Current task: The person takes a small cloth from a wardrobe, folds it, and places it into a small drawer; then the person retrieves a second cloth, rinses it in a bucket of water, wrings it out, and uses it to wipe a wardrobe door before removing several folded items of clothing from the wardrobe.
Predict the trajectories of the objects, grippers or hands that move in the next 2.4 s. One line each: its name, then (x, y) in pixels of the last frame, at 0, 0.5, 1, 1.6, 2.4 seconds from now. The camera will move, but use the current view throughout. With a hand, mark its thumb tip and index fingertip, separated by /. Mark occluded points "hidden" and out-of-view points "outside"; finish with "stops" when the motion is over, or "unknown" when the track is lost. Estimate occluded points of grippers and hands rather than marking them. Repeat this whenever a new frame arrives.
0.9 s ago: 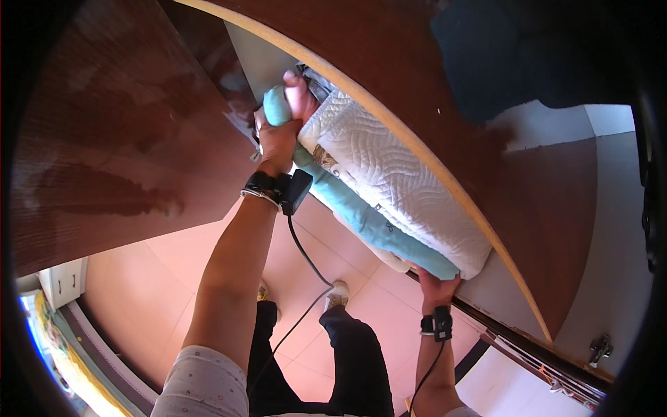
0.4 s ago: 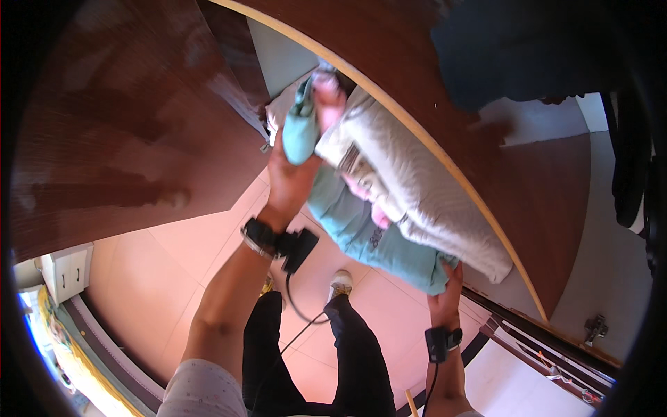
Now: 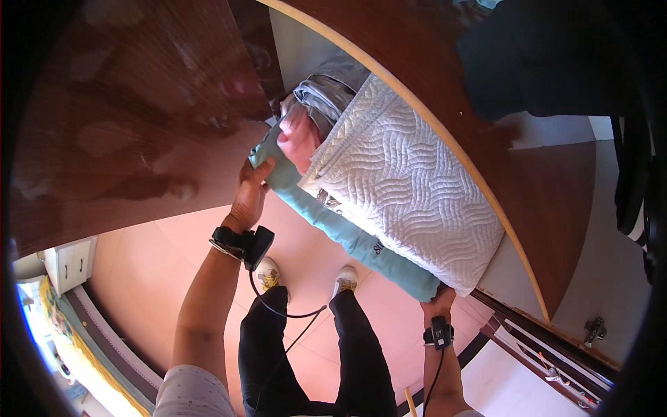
stack of folded bedding and clothes: (384, 186) (389, 193) (385, 205) (385, 202) (371, 211)
left hand: (275, 160)/(276, 148) (320, 107)/(310, 128) (327, 121)/(314, 119) (318, 163)/(310, 151) (276, 167)/(284, 164)
right hand: (455, 269)/(439, 259) (426, 278)/(436, 264) (457, 272)/(450, 257) (456, 268)/(463, 249) (456, 285)/(445, 274)

